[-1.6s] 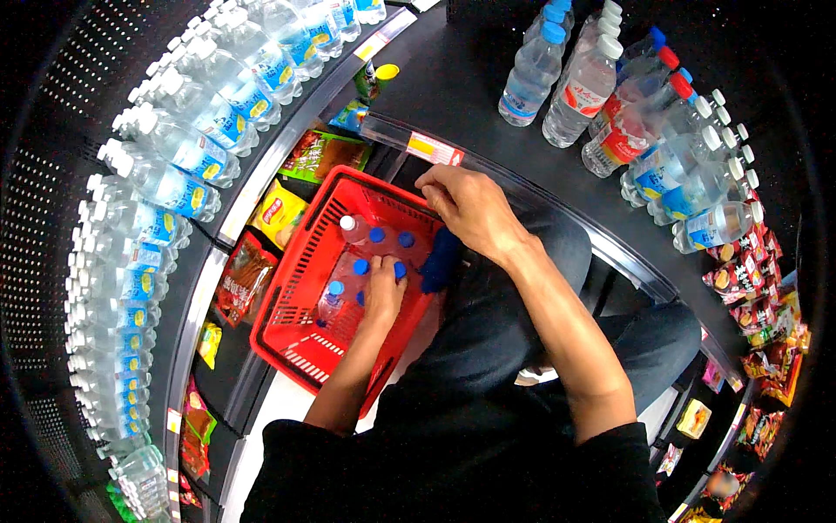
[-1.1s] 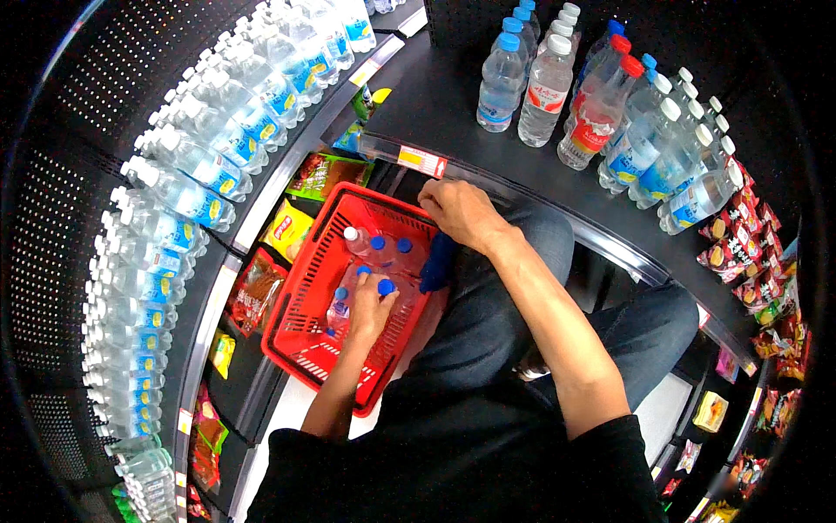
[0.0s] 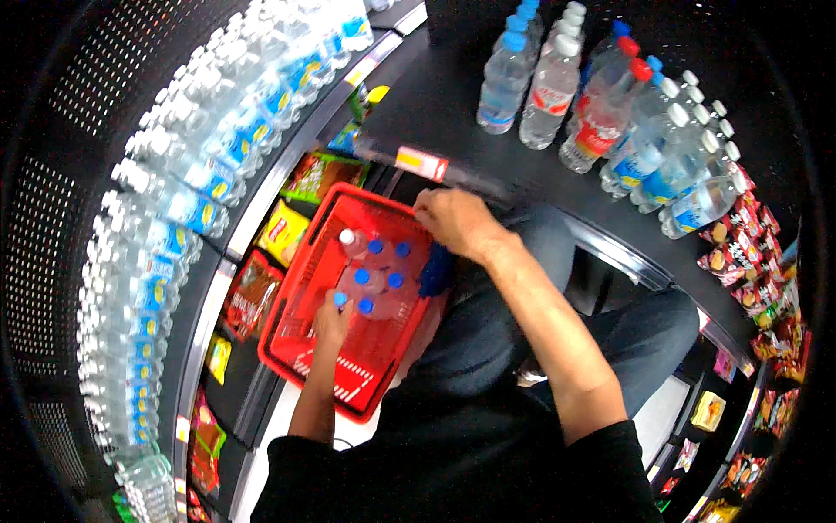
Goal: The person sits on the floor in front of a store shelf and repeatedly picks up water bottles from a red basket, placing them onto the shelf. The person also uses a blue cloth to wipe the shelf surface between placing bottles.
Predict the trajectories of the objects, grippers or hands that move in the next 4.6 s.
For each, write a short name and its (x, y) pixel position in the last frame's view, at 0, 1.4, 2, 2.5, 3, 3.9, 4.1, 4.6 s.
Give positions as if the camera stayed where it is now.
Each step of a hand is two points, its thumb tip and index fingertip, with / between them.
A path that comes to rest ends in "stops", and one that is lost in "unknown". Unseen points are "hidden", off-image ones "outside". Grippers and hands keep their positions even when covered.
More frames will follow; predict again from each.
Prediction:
clear water bottle with light blue cap: (341, 303) (441, 74) (451, 69) (475, 46) (487, 30) stops
left hand: (350, 301)/(337, 294) (449, 48)/(429, 44) (454, 110)/(442, 96) (479, 83)/(464, 70) (490, 69)/(477, 51) (486, 63)/(463, 46) (461, 79)/(449, 62) (331, 265)/(328, 256)
right hand: (421, 214)/(426, 212) (440, 123)/(461, 103) (445, 117)/(465, 104) (445, 94)/(469, 91) (421, 109)/(450, 75) (414, 111)/(434, 66) (432, 109)/(446, 68) (431, 114)/(428, 110)

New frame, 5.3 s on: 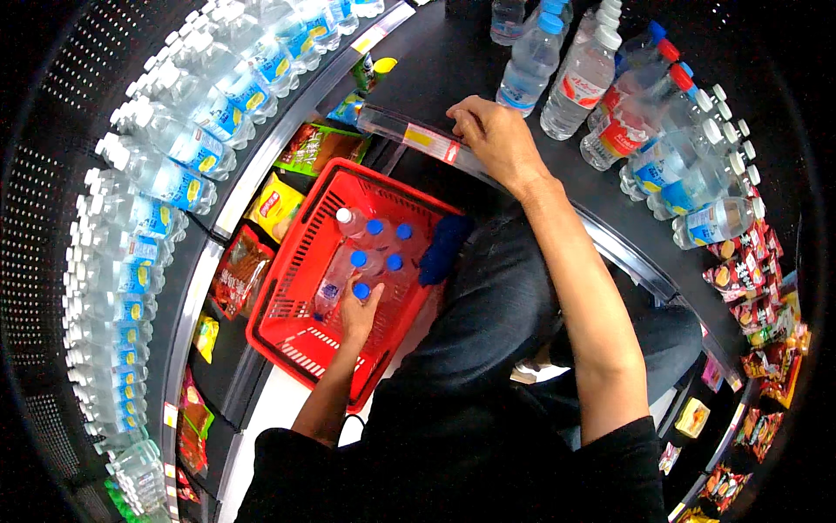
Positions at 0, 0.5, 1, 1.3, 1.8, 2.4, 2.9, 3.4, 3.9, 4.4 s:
unlabeled clear bottle with dark blue cap: (371, 290) (347, 311) (342, 123) (444, 44) (451, 44) (469, 25) (491, 9) (498, 5) stops
left hand: (381, 286)/(362, 277) (322, 295)/(323, 294) (303, 99)/(304, 89) (449, 14)/(427, 23) (454, 69)/(437, 42) (477, 75)/(453, 52) (499, 52)/(473, 34) (507, 50)/(478, 32) (480, 65)/(460, 36) (357, 245)/(344, 233)
right hand: (460, 113)/(456, 113) (439, 127)/(438, 126) (436, 114)/(435, 91) (449, 108)/(468, 69) (456, 106)/(473, 80) (458, 94)/(486, 74) (443, 115)/(456, 73) (439, 113)/(453, 74) (459, 109)/(465, 76) (458, 111)/(457, 96)

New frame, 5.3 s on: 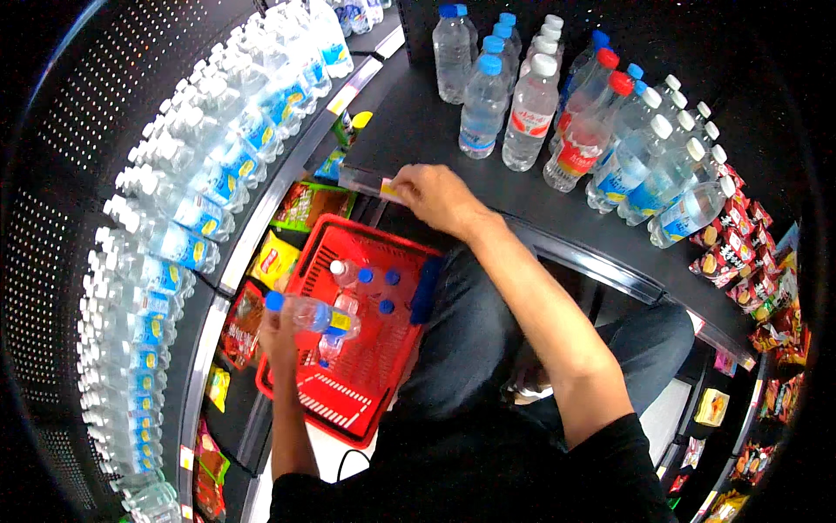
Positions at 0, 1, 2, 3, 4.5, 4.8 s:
blue-capped bottle with blue and yellow label: (315, 315) (421, 97) (441, 70) (448, 64) stops
blue-capped bottle with white and navy label: (393, 311) (393, 311) (393, 311) (393, 311) (326, 281) (384, 119)
left hand: (287, 303)/(290, 297) (428, 83)/(408, 77) (455, 111)/(429, 95) (357, 192)/(347, 178) (295, 267)/(291, 255) (369, 96)/(355, 90)
right hand: (399, 189)/(397, 189) (426, 155)/(445, 125) (426, 162)/(445, 129) (428, 162)/(432, 136) (402, 176)/(394, 174) (425, 158)/(425, 127)

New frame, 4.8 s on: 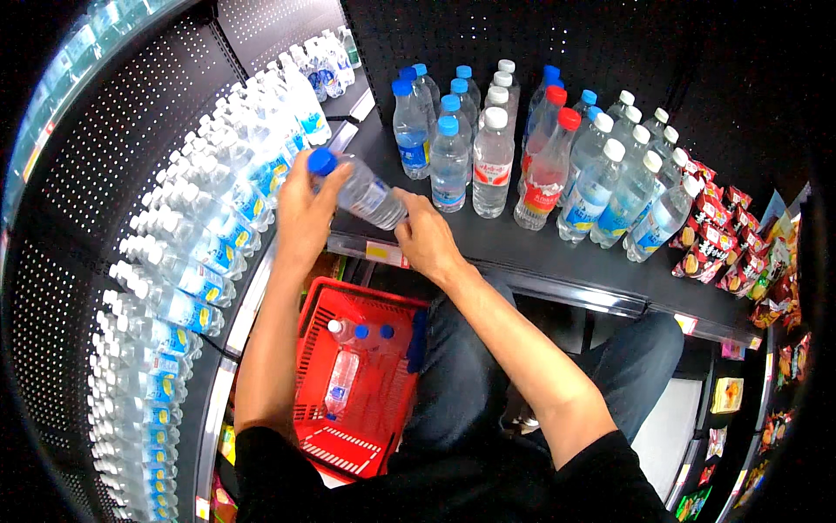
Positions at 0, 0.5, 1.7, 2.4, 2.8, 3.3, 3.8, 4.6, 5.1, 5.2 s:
blue-capped bottle with white and navy label: (361, 191) (401, 164) (402, 152) stops
blue-capped bottle with white and navy label: (340, 384) (340, 384) (340, 384) (341, 370) (345, 378) (351, 383) (343, 385) (310, 225) (350, 170) (346, 169)
left hand: (345, 170)/(333, 164) (403, 138)/(380, 139) (415, 194)/(391, 173) (339, 385)/(329, 380) (351, 406)/(337, 404) (361, 413)/(353, 417) (336, 400)/(323, 402) (293, 210)/(283, 196) (347, 139)/(336, 126) (348, 141)/(337, 129)
right hand: (404, 219)/(401, 190) (410, 220)/(423, 188) (415, 211)/(429, 182) (404, 233)/(400, 228) (406, 242)/(404, 240) (399, 245)/(398, 245) (408, 246)/(406, 248) (385, 245)/(373, 221) (381, 223)/(382, 190) (381, 223)/(385, 190)

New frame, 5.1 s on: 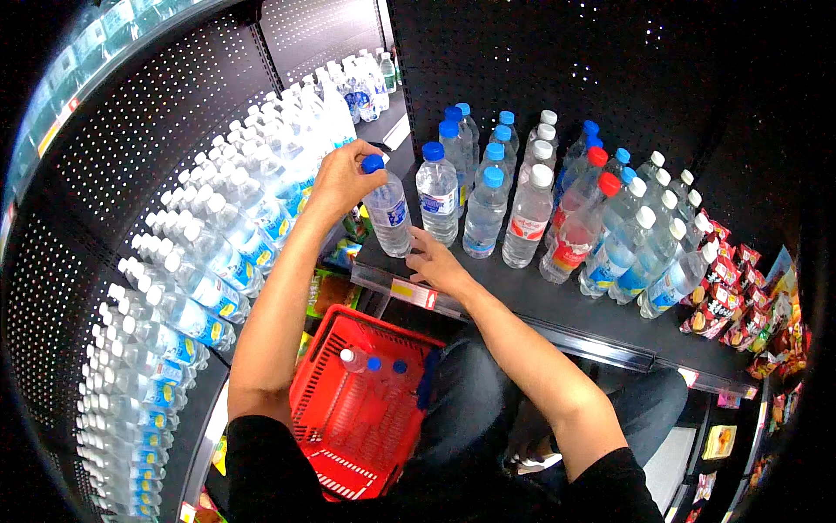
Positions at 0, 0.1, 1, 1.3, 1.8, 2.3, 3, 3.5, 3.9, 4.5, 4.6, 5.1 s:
blue-capped bottle with white and navy label: (388, 209) (384, 207) (389, 201) (390, 196) (392, 184) (401, 210) (408, 210) (376, 219) (357, 239) (347, 251) (347, 250) (337, 228)
left hand: (384, 175)/(374, 160) (385, 177)/(374, 162) (407, 237)/(380, 208) (408, 229)/(382, 210) (416, 228)/(379, 208) (405, 230)/(381, 218) (422, 218)/(392, 217) (371, 203)/(387, 213) (350, 224)/(375, 227) (339, 236)/(362, 237) (338, 236)/(362, 238) (341, 236)/(358, 229)
right hand: (406, 261)/(409, 227) (406, 261)/(412, 228) (404, 264)/(413, 232) (405, 262)/(415, 233) (415, 269)/(421, 240) (413, 273)/(414, 251) (415, 279)/(413, 266) (407, 267)/(413, 240) (376, 294)/(379, 229) (377, 296)/(368, 243) stops

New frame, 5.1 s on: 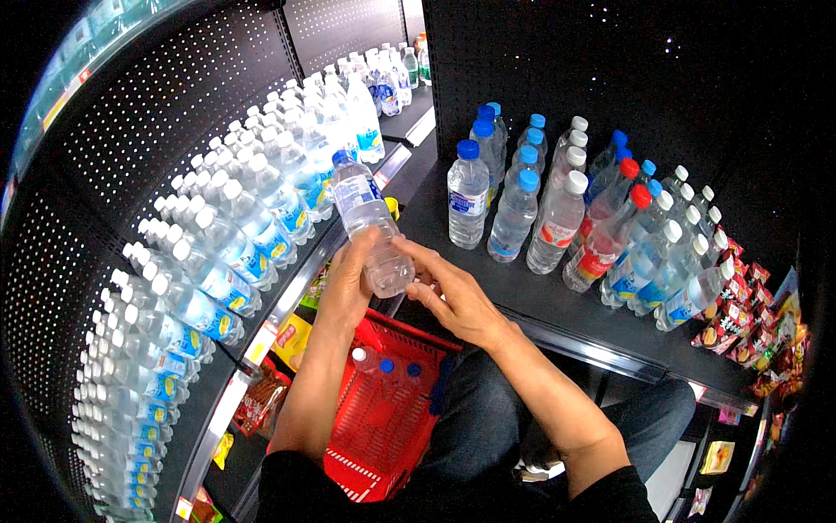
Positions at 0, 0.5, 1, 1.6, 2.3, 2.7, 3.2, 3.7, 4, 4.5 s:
blue-capped bottle with white and navy label: (370, 224) (387, 196) (423, 167) (446, 135) (446, 134) (450, 131) stops
left hand: (368, 231)/(383, 226) (411, 223)/(384, 197) (442, 196)/(411, 178) (456, 169)/(432, 156) (460, 162)/(437, 149) (466, 161)/(441, 145) (462, 170)/(441, 153) stops
right hand: (409, 293)/(403, 241) (425, 287)/(420, 260) (423, 299)/(417, 285) (420, 310)/(413, 293) (421, 319)/(415, 300) (423, 322)/(414, 305) (420, 325)/(415, 309) stops

